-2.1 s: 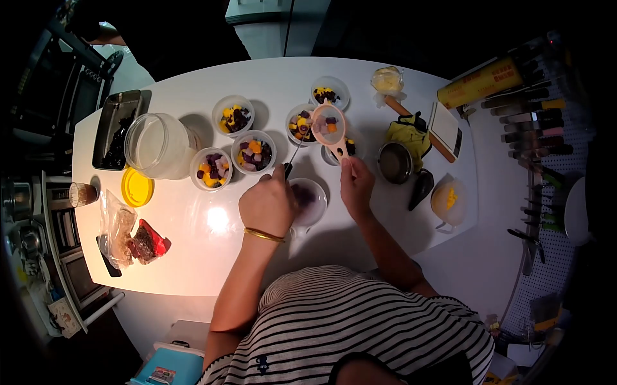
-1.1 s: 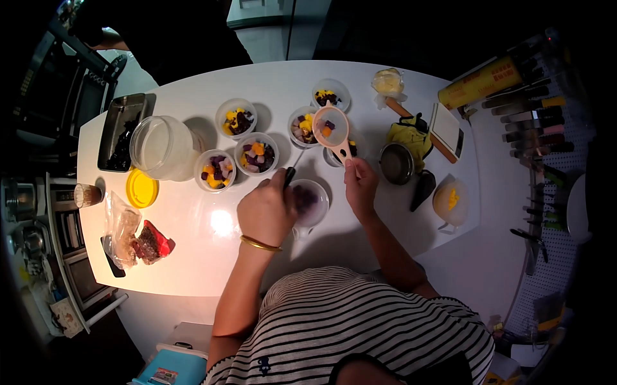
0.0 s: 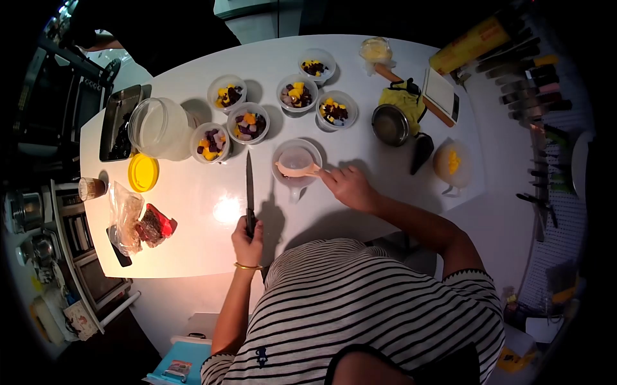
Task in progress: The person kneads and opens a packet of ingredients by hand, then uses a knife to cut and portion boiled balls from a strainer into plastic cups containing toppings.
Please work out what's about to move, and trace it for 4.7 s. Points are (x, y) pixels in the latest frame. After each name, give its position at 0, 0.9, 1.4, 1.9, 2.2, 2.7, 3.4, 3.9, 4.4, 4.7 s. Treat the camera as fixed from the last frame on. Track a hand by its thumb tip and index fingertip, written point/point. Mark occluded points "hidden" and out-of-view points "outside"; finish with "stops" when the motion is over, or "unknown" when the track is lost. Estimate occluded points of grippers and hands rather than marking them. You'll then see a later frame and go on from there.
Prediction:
black-handled knife: (250, 193) (275, 171) (265, 177) (274, 171) (278, 171) (262, 197) (259, 193) (264, 190) (260, 191) (254, 186)
left hand: (259, 222)/(258, 224) (300, 190)/(291, 202) (278, 198)/(272, 198) (263, 193)/(260, 183) (272, 192)/(267, 190) (246, 227)/(247, 213) (250, 228)/(246, 204) (255, 228)/(250, 204) (252, 228)/(247, 205) (248, 224)/(242, 201)
right hand: (333, 183)/(323, 173) (323, 182)/(325, 181) (319, 177)/(316, 184) (318, 189)/(317, 179) (316, 190)/(315, 176) (333, 185)/(312, 175) (334, 191)/(320, 177) (339, 190)/(326, 175) (340, 189)/(328, 175) (337, 184)/(326, 181)

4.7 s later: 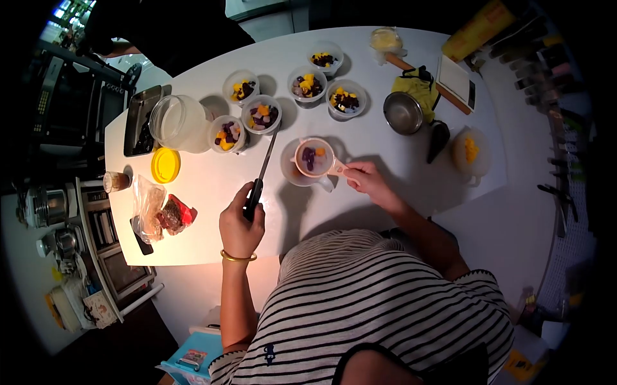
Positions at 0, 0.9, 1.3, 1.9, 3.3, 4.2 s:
black-handled knife: (263, 170) (253, 164) (255, 160) (287, 132) (284, 113) (240, 111)
small peach plastic strainer: (321, 161) (312, 168) (314, 164) (326, 103) (336, 82) (255, 80)
left hand: (257, 206)/(252, 185) (251, 201)/(242, 182) (255, 191)/(247, 180) (277, 160)/(271, 144) (278, 135)/(273, 122) (239, 131)/(233, 123)
right hand: (347, 170)/(337, 167) (339, 177)/(335, 182) (339, 173)/(337, 177) (352, 123)/(346, 124) (360, 101)/(355, 106) (279, 90)/(275, 91)

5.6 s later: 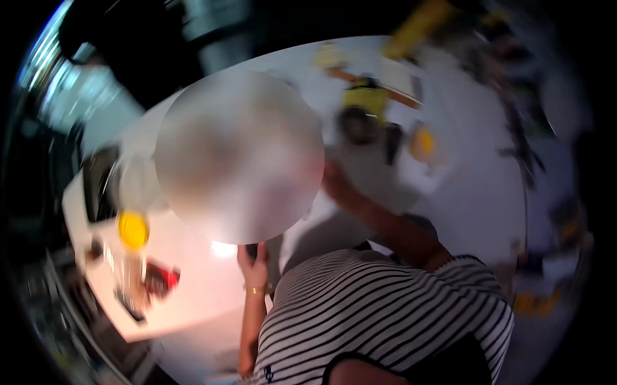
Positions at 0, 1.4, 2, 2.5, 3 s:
black-handled knife: (252, 248) (254, 241) (266, 266) (182, 351) hidden
small peach plastic strainer: hidden (340, 197) (302, 256) (268, 306) hidden
clear plastic jug of boiled balls: hidden (274, 225) (240, 290) (212, 344) hidden
left hand: (263, 233)/(258, 235) (283, 245)/(284, 258) (283, 257)/(279, 265) (216, 361)/(219, 366) outside
right hand: (307, 164)/(304, 167) (362, 215)/(353, 212) (368, 253)/(364, 255) (283, 320)/(280, 319) (151, 363)/(150, 362)

